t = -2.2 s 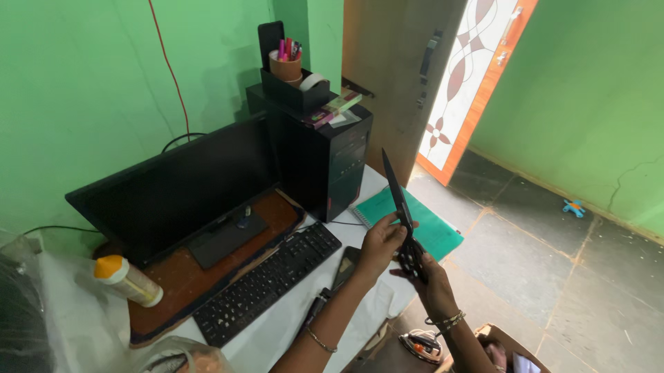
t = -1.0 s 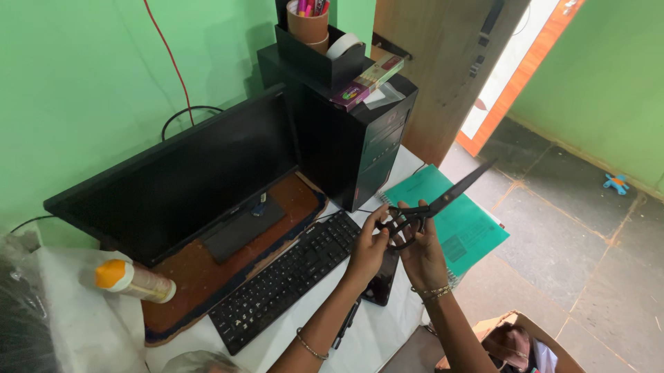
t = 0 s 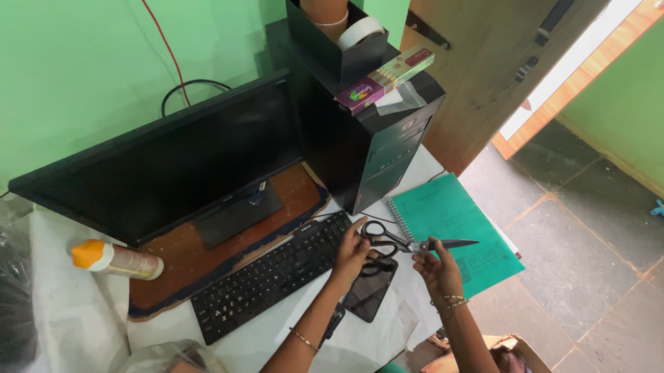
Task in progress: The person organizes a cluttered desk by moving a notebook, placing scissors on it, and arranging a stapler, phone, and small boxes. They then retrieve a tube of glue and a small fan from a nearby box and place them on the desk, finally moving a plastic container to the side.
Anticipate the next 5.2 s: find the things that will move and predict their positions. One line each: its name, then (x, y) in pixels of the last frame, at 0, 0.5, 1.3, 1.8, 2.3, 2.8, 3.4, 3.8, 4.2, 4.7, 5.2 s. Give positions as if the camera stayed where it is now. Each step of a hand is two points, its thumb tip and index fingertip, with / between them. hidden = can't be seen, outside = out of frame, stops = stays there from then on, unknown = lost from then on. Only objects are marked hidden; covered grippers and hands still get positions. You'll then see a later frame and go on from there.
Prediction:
black scissors: (413, 246) (422, 236) (470, 229) (466, 220) (454, 229) (433, 238) (452, 221) (462, 200) (446, 180) (445, 163) (482, 172)
left hand: (371, 241)/(366, 220) (381, 209)/(382, 193) (414, 246)/(415, 225) (408, 259)/(412, 233) (411, 247)/(401, 210) (419, 251)/(414, 239) (442, 236)/(432, 232) (448, 207)/(444, 204) (442, 204)/(438, 177) (424, 207)/(415, 182) (465, 195)/(455, 191)
right hand: (440, 244)/(429, 240) (471, 256)/(467, 252) (469, 255)/(479, 261) (467, 242)/(478, 245) (463, 251)/(472, 250) (457, 235)/(446, 230) (486, 196)/(487, 170) (483, 213)/(483, 205) (461, 204)/(462, 204) (464, 176)/(461, 174) (488, 150)/(477, 154)

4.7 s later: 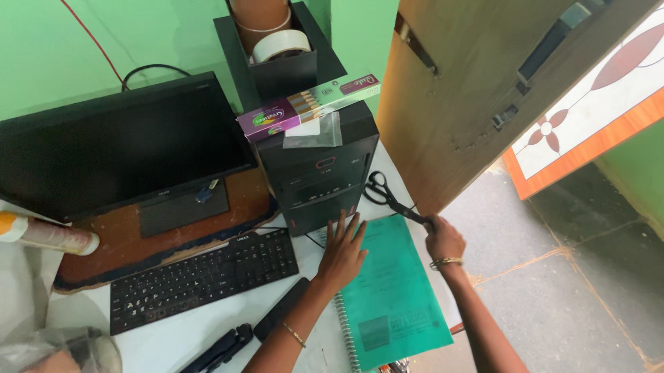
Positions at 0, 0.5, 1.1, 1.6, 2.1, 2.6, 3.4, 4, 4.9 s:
black scissors: (400, 208) (421, 236) (397, 222) (389, 203) (365, 186) (366, 184) (368, 193) stops
green spiral notebook: (390, 292) (390, 292) (390, 292) (390, 292) (390, 292) (390, 292) (374, 291) (390, 294) (386, 288)
left hand: (366, 251)/(362, 222) (414, 249)/(408, 240) (404, 221)/(406, 221) (387, 224)/(370, 204) (356, 251)/(347, 220) (341, 257)/(328, 226) (343, 310)/(330, 279) (362, 313)/(350, 293) (354, 297)/(341, 278)
right hand: (427, 224)/(427, 221) (443, 208)/(431, 209) (417, 234)/(411, 233) (408, 216)/(400, 218) (380, 182)/(375, 184) (364, 205)/(382, 186) (402, 276)/(422, 255) (423, 270)/(427, 270) (422, 262)/(431, 252)

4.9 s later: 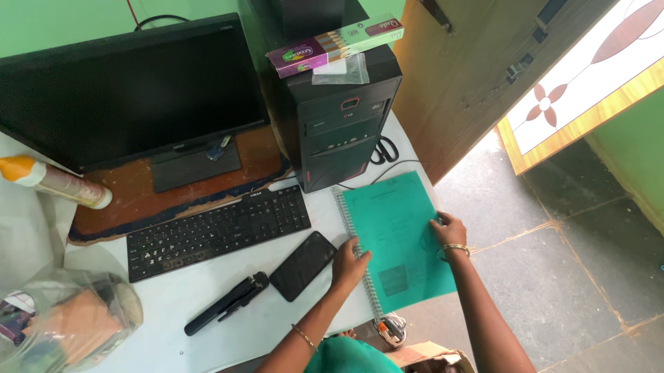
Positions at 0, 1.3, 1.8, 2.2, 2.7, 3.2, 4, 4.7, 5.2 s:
black smartphone: (303, 266) (303, 266) (303, 266) (303, 266) (317, 269) (317, 279) (211, 219) (268, 173) (276, 170)
left hand: (369, 252)/(355, 236) (374, 272)/(359, 235) (367, 271)/(358, 236) (310, 265)/(300, 232) (311, 285)/(300, 253) (307, 275)/(304, 266) (206, 226)/(208, 220) (279, 188)/(270, 182) (288, 191)/(291, 190)
right hand: (430, 221)/(439, 211) (411, 245)/(430, 227) (400, 271)/(418, 250) (382, 283)/(402, 268) (321, 299)/(339, 276) (338, 286)/(339, 278) (253, 236)/(257, 229) (310, 244)/(307, 237) (318, 244)/(316, 238)

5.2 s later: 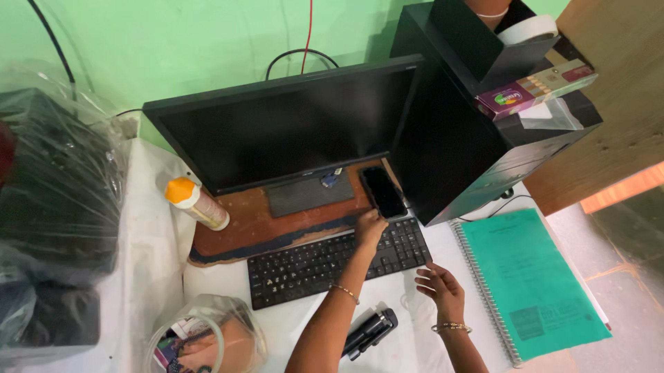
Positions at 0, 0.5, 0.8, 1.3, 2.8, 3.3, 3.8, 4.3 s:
long black stapler-like tool: (365, 335) (365, 335) (365, 335) (365, 335) (361, 296) (364, 283) (394, 273) (485, 229)
small blue USB stick: (330, 179) (330, 179) (353, 168) stops
left hand: (386, 214)/(389, 213) (349, 202)/(330, 185) (359, 196)/(353, 176) (364, 222)/(355, 194) (346, 277)/(371, 290) (373, 290)/(355, 266) (393, 300)/(378, 256) (431, 276)/(414, 228)
right hand: (434, 273)/(427, 266) (405, 267)/(399, 261) (403, 265)/(398, 259) (414, 274)/(408, 267) (397, 320)/(392, 301) (374, 327)/(382, 294) (391, 308)/(404, 287) (468, 266)/(490, 252)

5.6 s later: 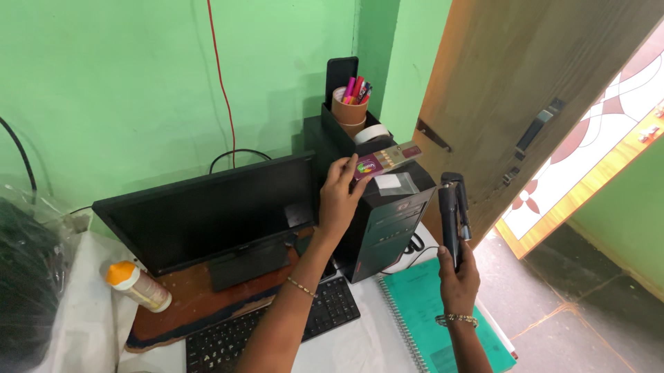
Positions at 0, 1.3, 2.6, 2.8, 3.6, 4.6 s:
long black stapler-like tool: (453, 220) (421, 153) (451, 290) (451, 293) (458, 279) (422, 224)
purple and green pencil box: (385, 161) (361, 172) (405, 301) (407, 304) (415, 300) (404, 298)
left hand: (368, 178)/(356, 154) (335, 213)/(319, 194) (378, 306)/(371, 291) (381, 319)/(374, 292) (403, 301)/(400, 271) (416, 289)/(414, 264)
right hand: (440, 249)/(456, 241) (426, 170)/(438, 172) (455, 314)/(461, 314) (455, 316)/(462, 317) (457, 301)/(465, 300) (421, 241)/(427, 228)

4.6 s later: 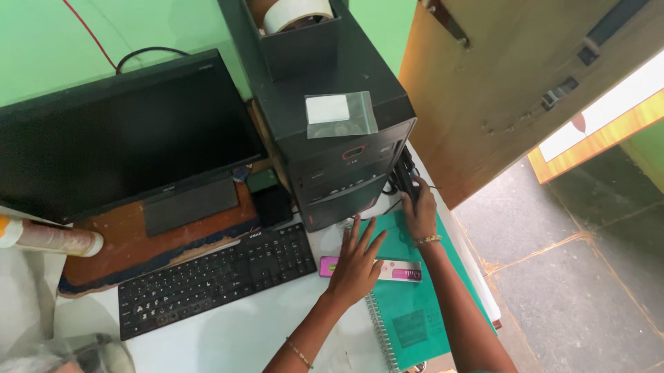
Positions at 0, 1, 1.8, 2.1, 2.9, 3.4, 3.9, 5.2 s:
long black stapler-like tool: (406, 176) (394, 185) (393, 186) (393, 186) (383, 179) (386, 184) (386, 193) (386, 193)
left hand: (382, 263)/(384, 232) (399, 254)/(396, 221) (385, 276)/(376, 239) (373, 289)/(364, 246) (390, 262)/(381, 229) (387, 260)/(380, 228) (380, 280)/(373, 240) (338, 287)/(340, 255)
right hand: (405, 195)/(416, 177) (398, 207)/(406, 190) (415, 226)/(416, 206) (421, 246)/(420, 230) (379, 190)/(388, 185) (388, 198)/(389, 185) (406, 232)/(403, 214) (411, 305)/(416, 274)

